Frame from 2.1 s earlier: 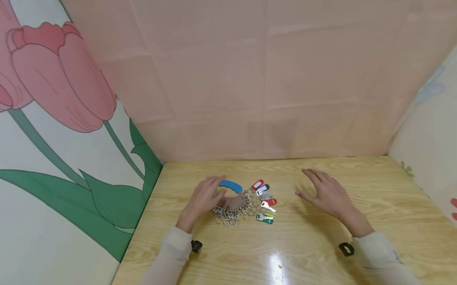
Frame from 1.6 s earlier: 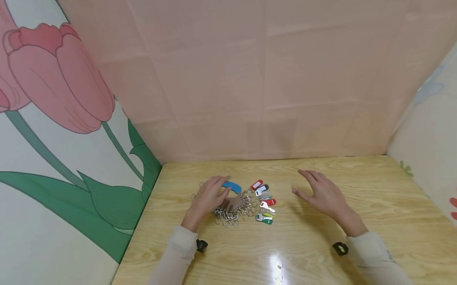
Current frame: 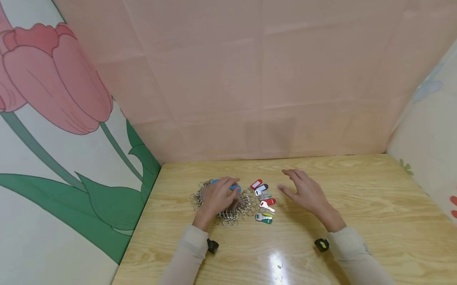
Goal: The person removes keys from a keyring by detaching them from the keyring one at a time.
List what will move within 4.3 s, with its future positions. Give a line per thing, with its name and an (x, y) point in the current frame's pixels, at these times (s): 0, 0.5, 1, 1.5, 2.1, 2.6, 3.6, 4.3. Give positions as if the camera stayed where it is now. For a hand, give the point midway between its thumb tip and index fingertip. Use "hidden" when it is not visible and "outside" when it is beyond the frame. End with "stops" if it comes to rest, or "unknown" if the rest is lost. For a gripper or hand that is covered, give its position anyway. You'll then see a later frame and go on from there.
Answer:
left hand: (248, 184) (251, 184) (251, 186) (252, 187) (254, 187) (255, 189) stops
right hand: (290, 179) (287, 179) (281, 182) (276, 187) (270, 188) (266, 186) (257, 187) (258, 189)

